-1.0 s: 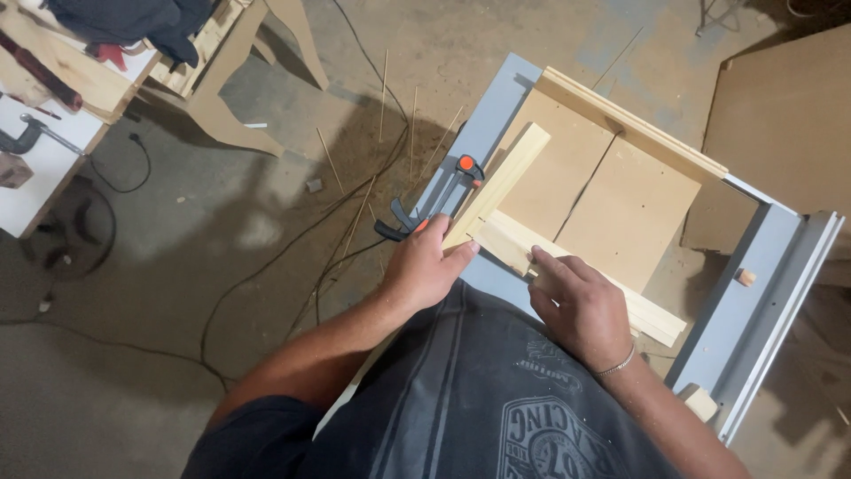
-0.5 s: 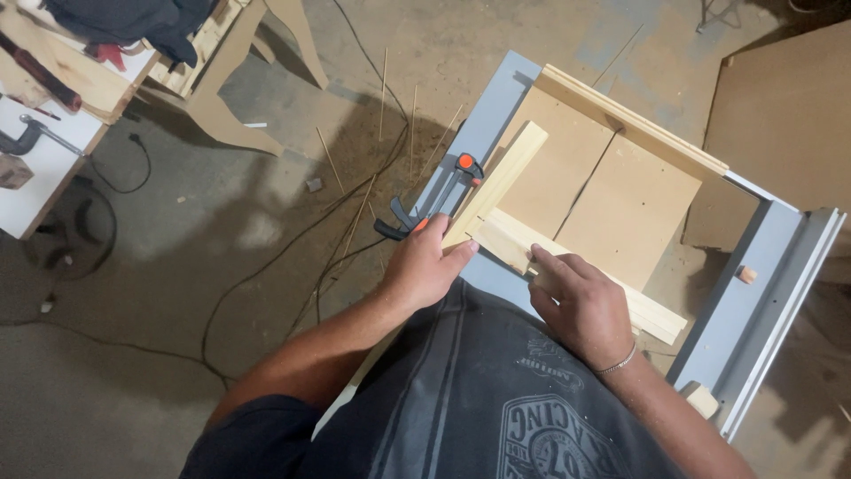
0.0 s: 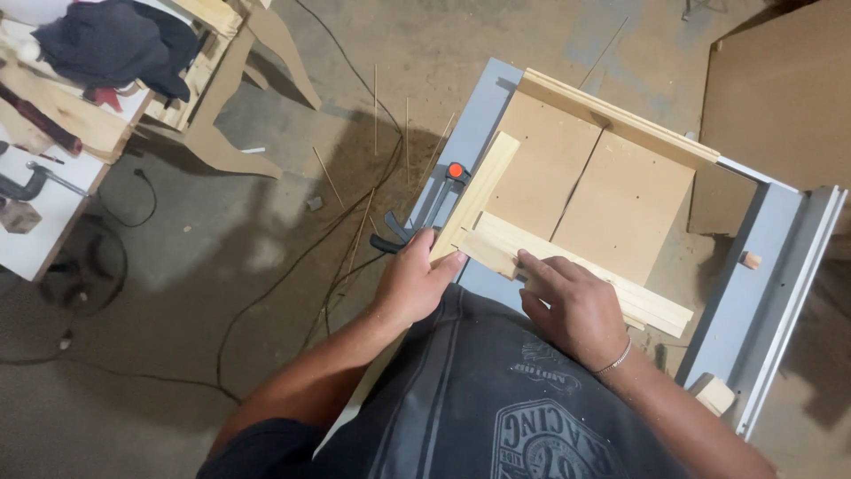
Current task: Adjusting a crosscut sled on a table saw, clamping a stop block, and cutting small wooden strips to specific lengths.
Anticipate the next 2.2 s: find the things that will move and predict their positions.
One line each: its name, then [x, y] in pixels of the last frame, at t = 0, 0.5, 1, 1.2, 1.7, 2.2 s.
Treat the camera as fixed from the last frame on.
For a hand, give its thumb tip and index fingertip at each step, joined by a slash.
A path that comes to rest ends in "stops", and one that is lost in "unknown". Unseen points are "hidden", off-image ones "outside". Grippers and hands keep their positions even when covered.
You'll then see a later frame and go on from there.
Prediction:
long pale wooden strip: [465, 213] [467, 214] [466, 215] [467, 215] [454, 215] [361, 224]
short wooden block: [491, 254] [492, 256] [490, 259] [491, 260] [482, 254] [413, 251]
left hand: [464, 255]/[443, 257] [462, 258]/[442, 254] [461, 264]/[442, 258] [460, 265]/[441, 258] [453, 258]/[432, 252] [377, 263]/[362, 268]
right hand: [528, 292]/[519, 257] [528, 295]/[519, 258] [528, 298]/[519, 262] [527, 300]/[519, 263] [521, 290]/[511, 254] [463, 278]/[444, 242]

